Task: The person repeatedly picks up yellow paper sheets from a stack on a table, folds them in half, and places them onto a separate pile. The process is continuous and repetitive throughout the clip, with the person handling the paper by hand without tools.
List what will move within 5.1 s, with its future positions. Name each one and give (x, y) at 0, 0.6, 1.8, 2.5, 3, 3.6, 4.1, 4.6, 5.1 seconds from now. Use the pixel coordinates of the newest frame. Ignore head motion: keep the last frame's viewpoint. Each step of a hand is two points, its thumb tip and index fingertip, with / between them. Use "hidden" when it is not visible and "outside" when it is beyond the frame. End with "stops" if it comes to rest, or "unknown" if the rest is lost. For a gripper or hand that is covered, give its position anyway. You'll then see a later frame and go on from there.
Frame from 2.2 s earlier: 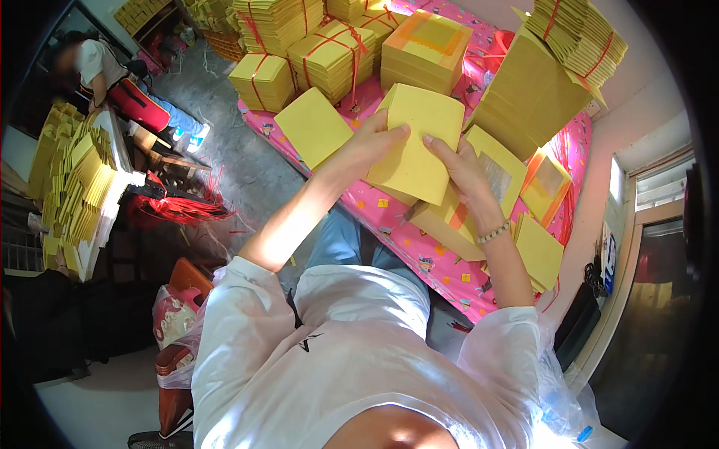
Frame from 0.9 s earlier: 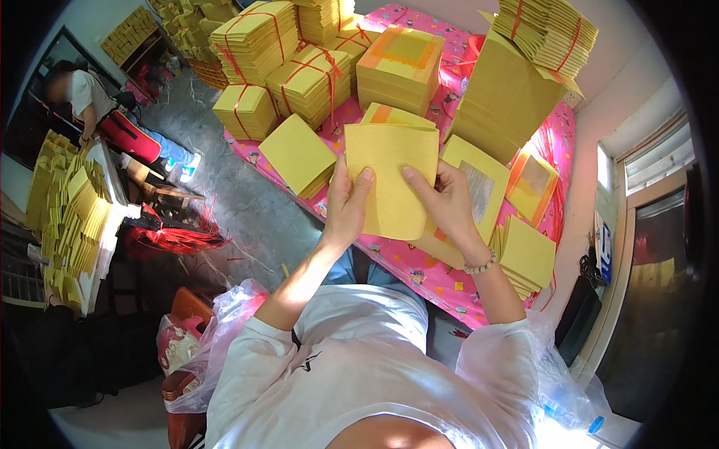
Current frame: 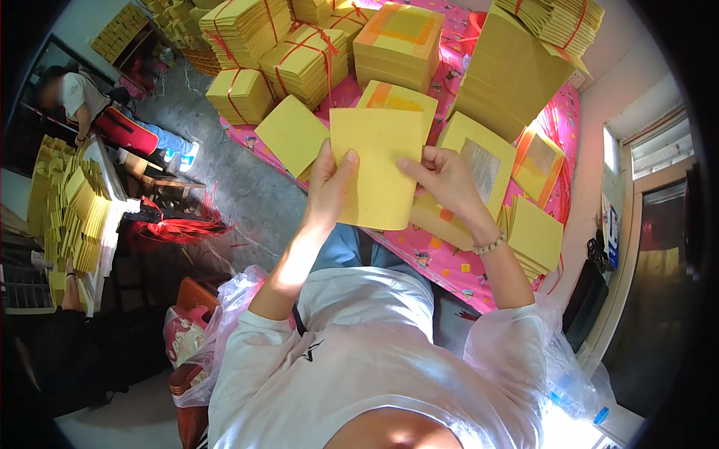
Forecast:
yellow paper sheet with gold foil: (376, 166) (324, 152) (298, 131) (295, 133) (287, 129) stops
yellow paper sheet with gold foil: (399, 101) (399, 101) (399, 101) (382, 126) (385, 129) (390, 110) (398, 128) (399, 136) (396, 130)
left hand: (355, 152)/(358, 138) (300, 155)/(298, 140) (283, 135)/(284, 131) (270, 139)/(256, 139) (328, 153)/(321, 132) (360, 139)/(365, 124) (373, 149)/(366, 127) (384, 146)/(379, 117) (383, 122)/(389, 108)
right hand: (402, 160)/(395, 163) (358, 185)/(365, 191) (390, 190)/(395, 164) (394, 171)/(399, 171) (394, 166)/(401, 167) (421, 131)/(445, 104) (394, 156)/(396, 125) (403, 147)/(409, 127) (407, 128)/(403, 120)

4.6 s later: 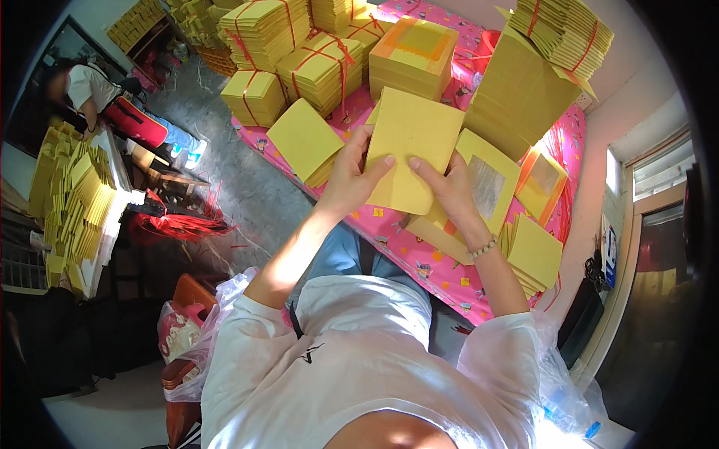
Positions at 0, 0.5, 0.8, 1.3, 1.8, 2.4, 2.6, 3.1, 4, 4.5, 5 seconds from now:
yellow paper sheet with gold foil: (411, 149) (407, 144) (405, 147) (417, 144) (412, 156) (387, 186) (371, 184) (338, 187) (293, 129) (302, 132) (307, 130)
left hand: (394, 158)/(391, 129) (395, 135)/(401, 121) (398, 132)/(404, 119) (395, 143)/(397, 128) (387, 151)/(387, 130) (358, 173)/(365, 157) (344, 171)/(350, 156) (312, 179)/(316, 162) (283, 138)/(287, 137) (298, 144)/(288, 141) (303, 143)/(281, 116)
right hand: (412, 160)/(418, 141) (417, 142)/(413, 134) (416, 142)/(410, 135) (414, 166)/(424, 139) (418, 164)/(417, 151) (416, 149)/(411, 155) (393, 176)/(386, 177) (358, 196)/(353, 197) (326, 138)/(338, 130) (334, 145)/(344, 135) (340, 145)/(342, 138)

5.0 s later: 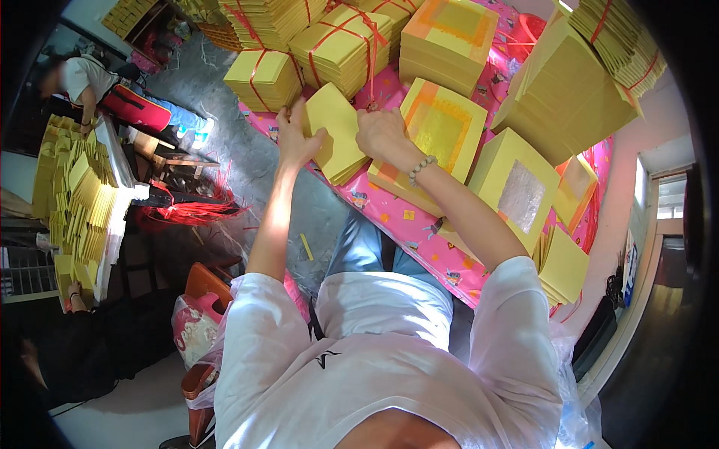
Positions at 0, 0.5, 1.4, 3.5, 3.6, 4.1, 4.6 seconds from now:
yellow paper sheet with gold foil: (334, 129) (343, 136) (341, 153) stops
yellow paper sheet with gold foil: (439, 129) (439, 129) (430, 134) (448, 145) (448, 146) (457, 146) (455, 148)
left hand: (323, 130)/(296, 99) (325, 133)/(321, 95) (319, 126)/(330, 87) (420, 157)/(414, 130) (428, 163)/(419, 129) (448, 162)/(442, 124) (451, 145)/(454, 121)
right hand: (366, 134)/(367, 126) (369, 133)/(364, 120) (433, 196)/(440, 185) (451, 182)/(454, 141) (452, 185)/(456, 144) (466, 167)/(465, 145) (472, 157)/(461, 144)

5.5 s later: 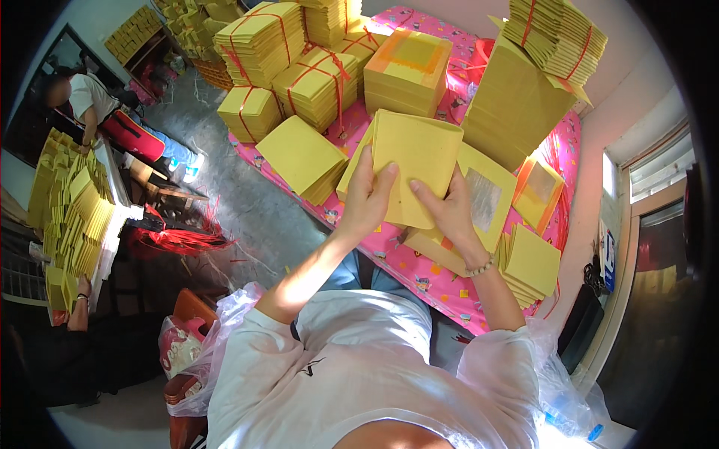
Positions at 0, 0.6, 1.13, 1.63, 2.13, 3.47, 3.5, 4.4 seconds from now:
yellow paper sheet with gold foil: (413, 166) (410, 179) (401, 201) (375, 191) (297, 162) (301, 155) stops
left hand: (395, 162)/(392, 141) (384, 169)/(384, 149) (372, 180)/(377, 163) (348, 168)/(353, 153) (283, 151)/(284, 136) (286, 156)/(270, 154) (283, 155)/(267, 153) (331, 155)/(319, 135)
right hand: (413, 184)/(426, 149) (416, 175)/(414, 167) (429, 158)/(422, 162) (390, 183)/(385, 186) (338, 171)/(342, 178) (394, 213)/(400, 192) (394, 215)/(400, 193) (399, 196)/(406, 197)

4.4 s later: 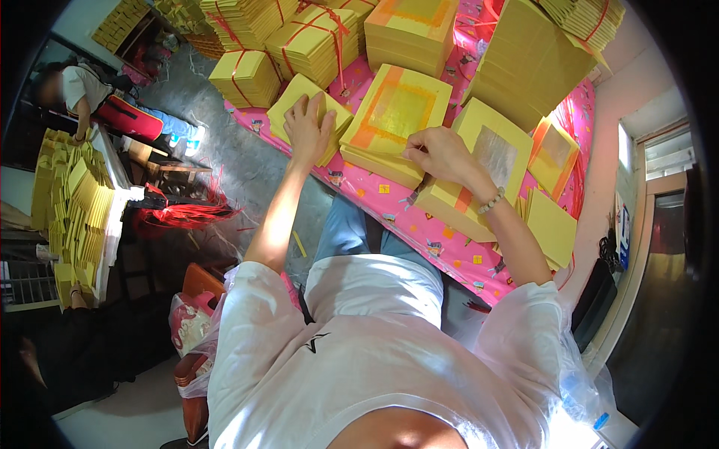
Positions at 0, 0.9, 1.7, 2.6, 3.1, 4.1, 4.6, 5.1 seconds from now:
yellow paper sheet with gold foil: (400, 113) (401, 112) (411, 107) (421, 129) (419, 128) (433, 135) (422, 144) (405, 159)
left hand: (333, 114)/(319, 94) (333, 119)/(327, 95) (389, 128)/(392, 101) (396, 115)/(407, 104) (403, 111)/(415, 107) (401, 131)/(401, 113) (391, 133)/(395, 119) (378, 138)/(384, 123)
right hand: (408, 155)/(415, 156) (408, 153)/(415, 154) (437, 119)/(443, 92) (426, 127)/(423, 118) (431, 122)/(421, 117) (424, 152)/(437, 119) (426, 151)/(434, 121) (434, 128)/(434, 135)

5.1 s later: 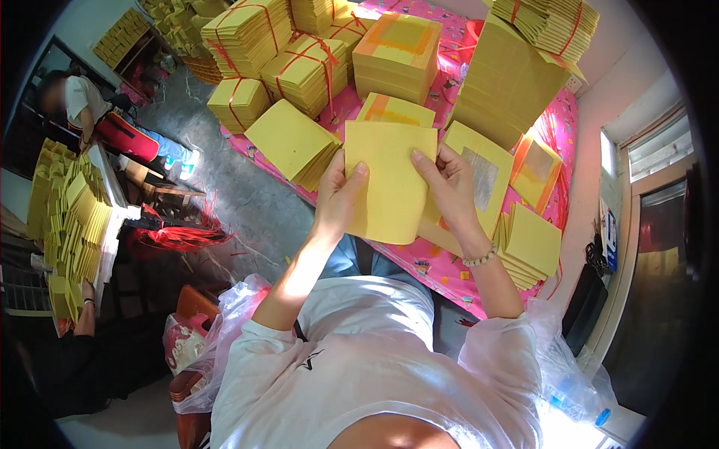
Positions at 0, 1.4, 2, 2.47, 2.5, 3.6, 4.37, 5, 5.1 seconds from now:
yellow paper sheet with gold foil: (388, 181) (287, 162) (291, 138) (296, 141) (296, 141) (290, 138) stops
yellow paper sheet with gold foil: (397, 110) (397, 110) (397, 110) (397, 110) (397, 110) (378, 138) (386, 135) (385, 136) (388, 140)
left hand: (365, 163)/(370, 148) (268, 165)/(267, 153) (283, 146)/(269, 144) (314, 135)/(311, 116) (314, 135)/(312, 116) (306, 128)/(301, 111) (364, 168)/(371, 153) (370, 154)/(380, 136) (373, 156)/(381, 140)
right hand: (416, 151)/(416, 158) (324, 176)/(330, 175) (323, 136)/(327, 129) (326, 140)/(330, 129) (327, 142)/(332, 129) (386, 180)/(392, 178) (388, 173)/(396, 172) (406, 149)/(418, 118) (400, 159)/(402, 125)

